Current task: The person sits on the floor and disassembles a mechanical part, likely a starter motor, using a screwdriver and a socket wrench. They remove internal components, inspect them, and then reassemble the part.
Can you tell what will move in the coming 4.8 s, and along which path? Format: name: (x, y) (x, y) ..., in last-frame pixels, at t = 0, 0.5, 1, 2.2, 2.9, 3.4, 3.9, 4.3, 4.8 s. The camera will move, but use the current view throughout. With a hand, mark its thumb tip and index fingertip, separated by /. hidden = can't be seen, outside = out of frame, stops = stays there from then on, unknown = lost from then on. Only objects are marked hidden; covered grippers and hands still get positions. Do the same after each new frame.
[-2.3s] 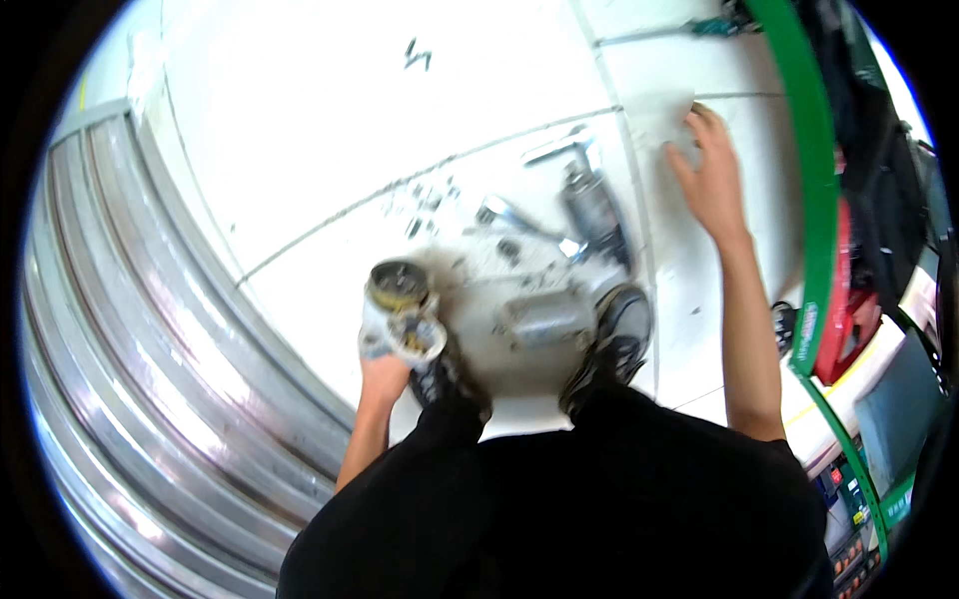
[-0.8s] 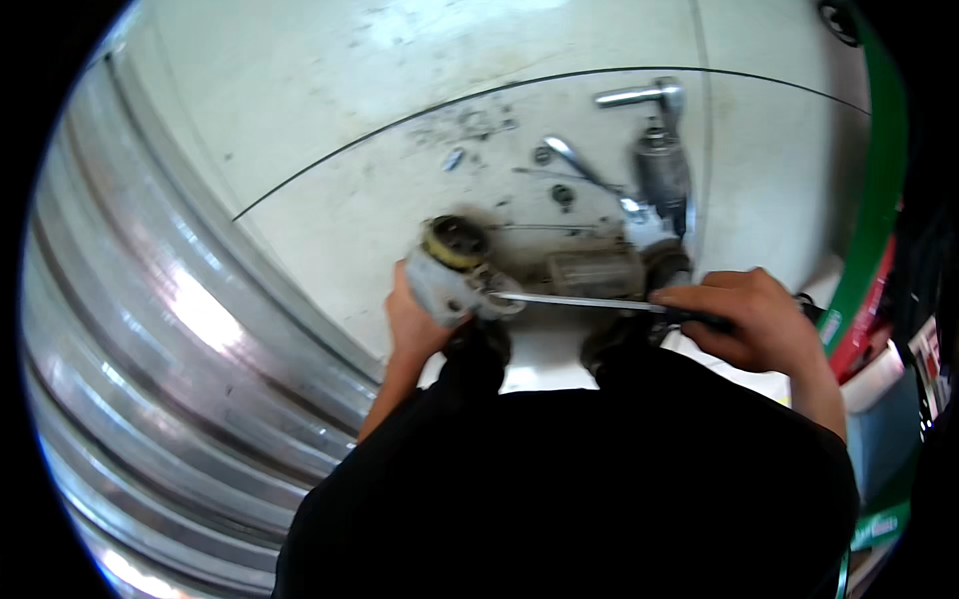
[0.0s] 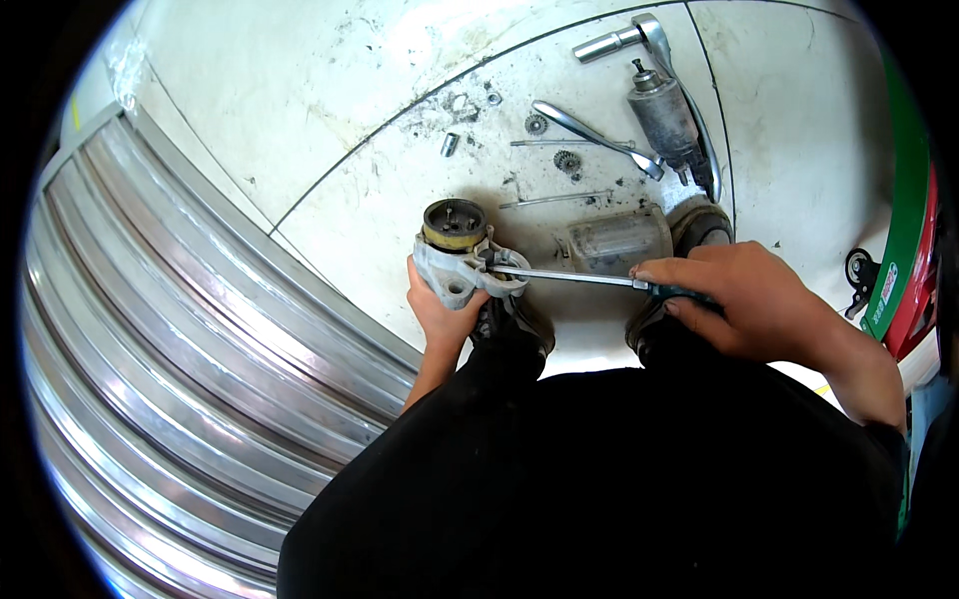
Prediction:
aluminium starter drive housing with ring gear: (463, 258) (465, 256) (472, 259) (476, 267) (481, 267) (476, 269) (472, 262) (474, 259) (473, 250)
green-handled screwdriver: (611, 280) (610, 285) (617, 282) (603, 288) (605, 299) stops
left hand: (488, 279)/(436, 250) (493, 274)/(438, 252) (491, 294)/(446, 267) (454, 244)/(459, 242) (443, 252)/(465, 241) (423, 244)/(456, 226) (388, 231)/(452, 218) (395, 227)/(446, 215) (393, 217)/(441, 204)
right hand: (681, 305)/(648, 275) (683, 319)/(646, 285) (682, 306)/(648, 275) (678, 317)/(642, 288) (677, 322)/(652, 303) (670, 319)/(647, 302) (668, 321)/(647, 300) stops

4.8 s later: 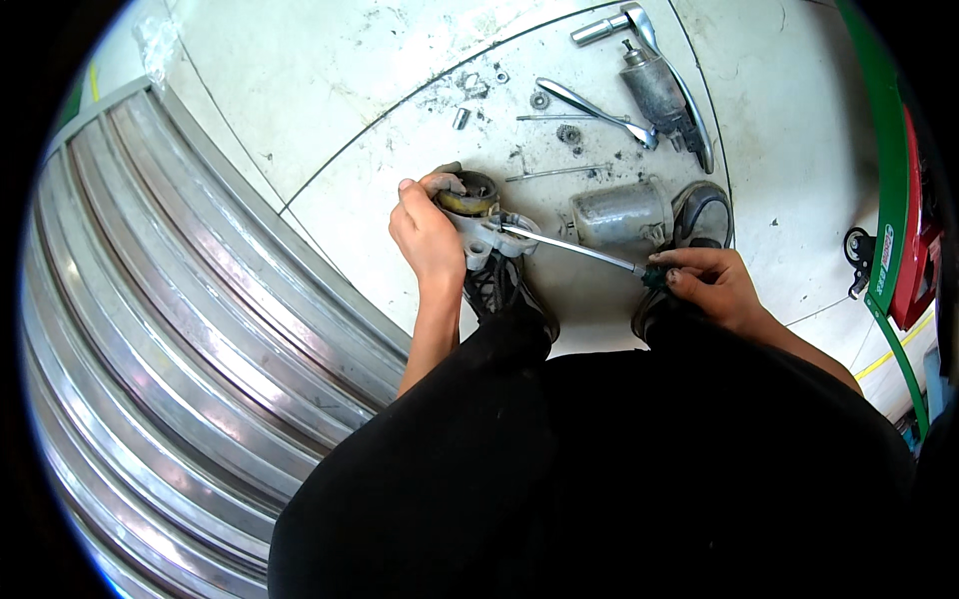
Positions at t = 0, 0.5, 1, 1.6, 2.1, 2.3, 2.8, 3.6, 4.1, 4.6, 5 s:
aluminium starter drive housing with ring gear: (479, 222) (476, 223) (469, 222) (460, 216) (509, 184) (520, 178) (509, 217) (504, 231) (489, 224) stops
green-handled screwdriver: (605, 258) (600, 264) (599, 266) (633, 233) (640, 84) (647, 52) (681, 41) (665, 41) stops
left hand: (404, 184)/(450, 179) (425, 201)/(447, 171) (392, 211)/(430, 178) (380, 219)/(415, 184) (485, 194)/(420, 152) (538, 203)/(486, 134) (511, 239)/(484, 181) (510, 255)/(488, 198) (491, 248)/(476, 185) unknown
right hand: (671, 280)/(653, 263) (652, 285)/(666, 306) (649, 291)/(663, 308) (637, 267)/(650, 293) (693, 138)/(711, 161) (702, 108)/(709, 112) (712, 87)/(721, 72) (554, 228)/(553, 207) (532, 224)/(541, 209) stops

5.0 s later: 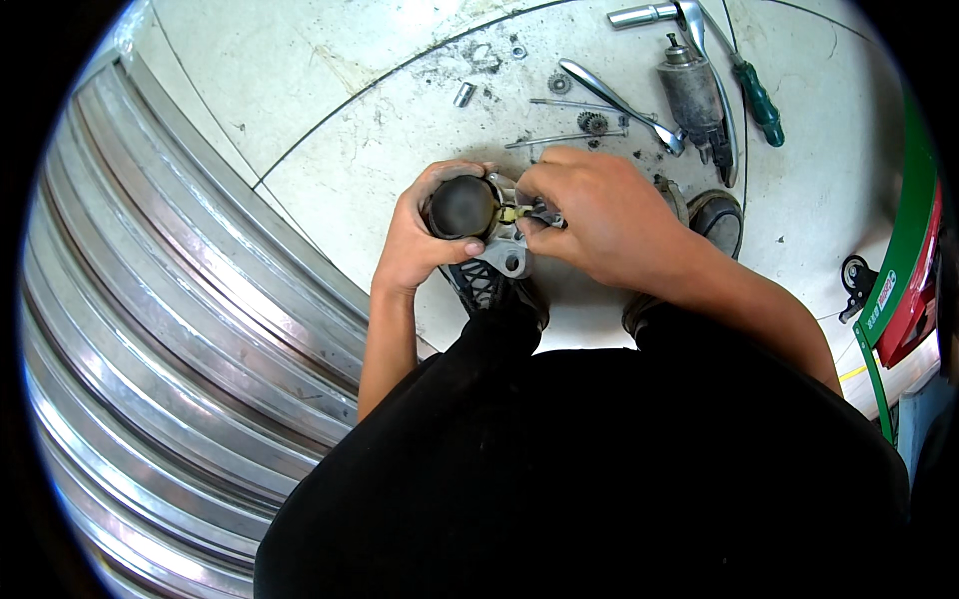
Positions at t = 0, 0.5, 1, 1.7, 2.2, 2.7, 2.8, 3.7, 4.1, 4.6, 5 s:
aluminium starter drive housing with ring gear: (489, 217) (489, 226) (488, 240) (536, 230) (537, 230) (556, 282) (564, 288) (581, 306) (587, 305) (621, 357) (616, 359)
left hand: (490, 248)/(480, 170) (481, 263)/(478, 181) (480, 280)/(459, 177) (486, 385)/(462, 115) (416, 317)/(494, 123) (443, 414)/(549, 175) (460, 421)/(560, 194) (494, 383)/(577, 172) (512, 385)/(578, 168) (565, 465)/(638, 335) (571, 462)/(634, 303)
right hand: (535, 226)/(549, 204) (538, 237)/(552, 214) (535, 271)/(519, 173) (578, 370)/(526, 133) (647, 303)/(538, 172) (724, 292)/(550, 208) (755, 333)/(567, 219) (744, 359)/(566, 267) (737, 355)/(568, 279) (716, 373)/(570, 291) (680, 408)/(561, 217)

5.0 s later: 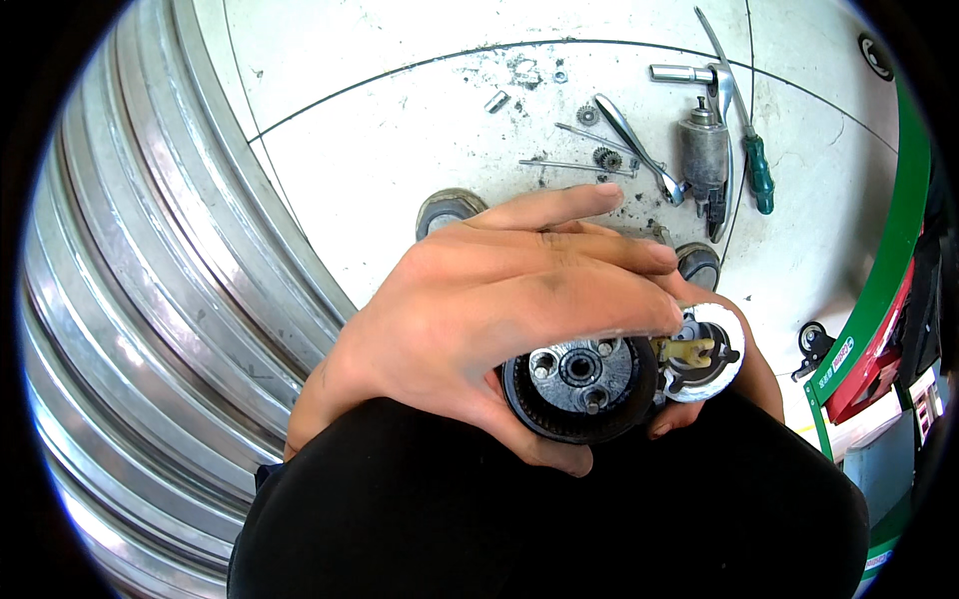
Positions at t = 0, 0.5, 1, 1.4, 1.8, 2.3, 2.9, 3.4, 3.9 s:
aluminium starter drive housing with ring gear: (620, 374) (617, 378) (602, 292) (617, 307) (617, 318) (613, 332) (596, 320) (610, 343) (619, 340)
left hand: (568, 470)/(663, 319) (553, 474)/(654, 340) (563, 375)/(593, 187) (518, 428)/(621, 211) (500, 437)/(628, 226) (513, 415)/(603, 257) (513, 428)/(584, 215) (508, 456)/(604, 253) (509, 422)/(637, 263)
right hand: (658, 431)/(584, 235) (657, 428)/(587, 227) (712, 435)/(619, 222) (736, 444)/(606, 233) (667, 447)/(588, 233) (619, 401)/(584, 188) (644, 442)/(554, 248) (629, 455)/(582, 243) (631, 438)/(596, 232)

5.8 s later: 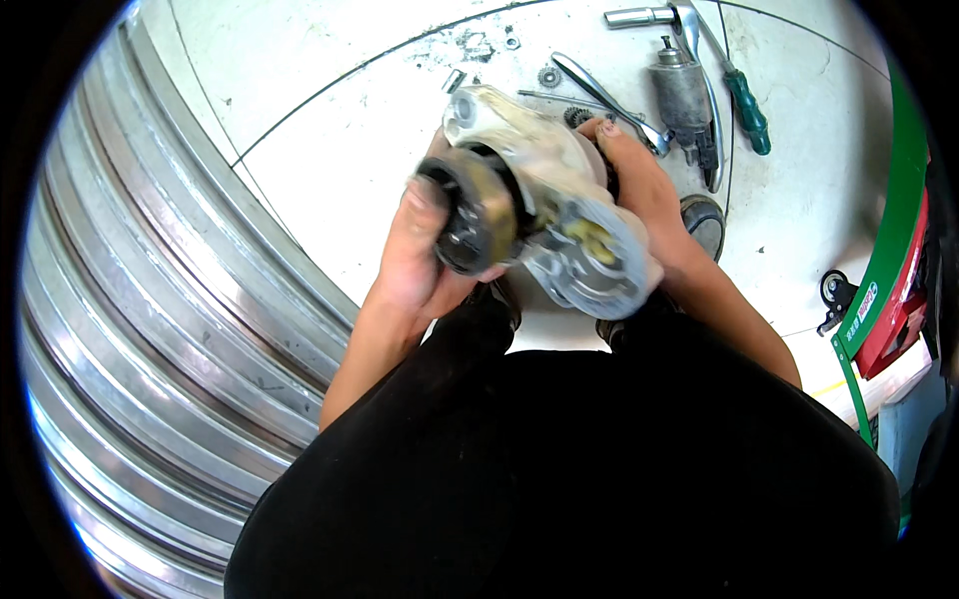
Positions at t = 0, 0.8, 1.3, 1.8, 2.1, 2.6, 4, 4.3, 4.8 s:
aluminium starter drive housing with ring gear: (532, 202) (594, 187) (594, 197) (592, 197) (573, 247) (566, 252) (555, 250) (554, 235) (563, 245)
left hand: (391, 177)/(489, 133) (550, 254)/(526, 108) (530, 261)/(548, 120) (551, 274)/(554, 111) (563, 316)/(547, 145) (566, 329)/(533, 150) (557, 338)/(516, 147) (561, 320)/(512, 140) (570, 315)/(525, 148)
right hand: (605, 136)/(571, 151) (679, 128)/(586, 123) (685, 136)/(583, 135) (665, 140)/(585, 129) (626, 152)/(563, 163) (599, 148)/(541, 189) (586, 157)/(550, 182) (584, 166)/(554, 176) (581, 157)/(553, 178)

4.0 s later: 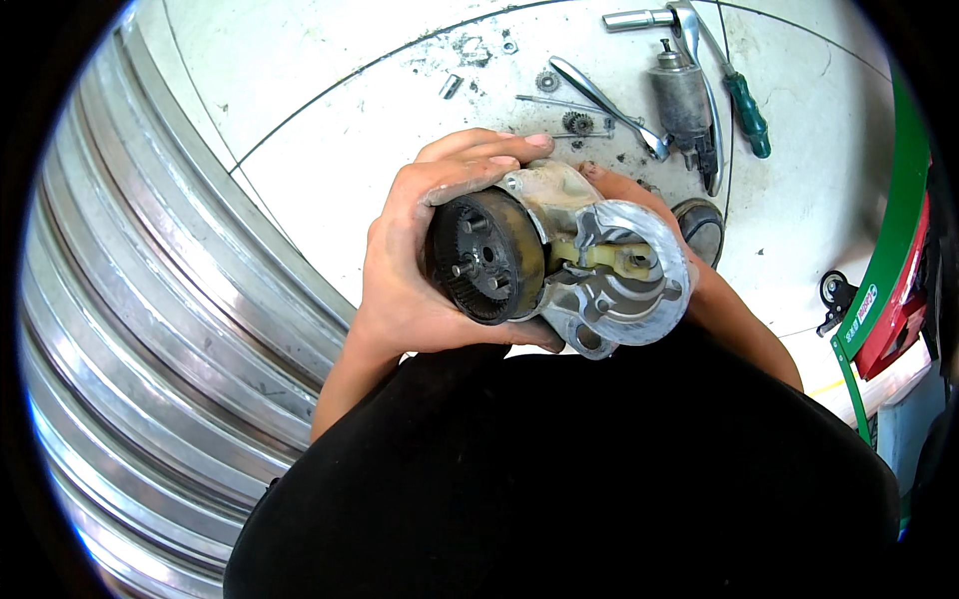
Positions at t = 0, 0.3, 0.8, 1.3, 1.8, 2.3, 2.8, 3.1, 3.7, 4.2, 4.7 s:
aluminium starter drive housing with ring gear: (554, 258) (554, 242) (563, 251) (574, 250) (569, 251) (526, 165) (534, 148) (521, 142) (496, 140) (378, 155) (381, 142)
left hand: (557, 348)/(517, 160) (561, 330)/(512, 152) (570, 324)/(525, 161) (577, 323)/(531, 153) (570, 339)/(512, 142) (523, 269)/(441, 102) (520, 257)/(456, 95) (503, 233)/(448, 95) (466, 220)/(421, 96) (366, 171)/(359, 114) (237, 108)/(246, 104)
right hand: (587, 163)/(550, 188) (584, 171)/(554, 181) (581, 162)/(553, 183) (582, 172)/(552, 176) (602, 154)/(572, 175) (654, 184)/(621, 169) (681, 199)/(666, 146) (661, 200)/(651, 151) (651, 190)/(631, 149) (600, 202)/(592, 142) (622, 251)/(597, 190)

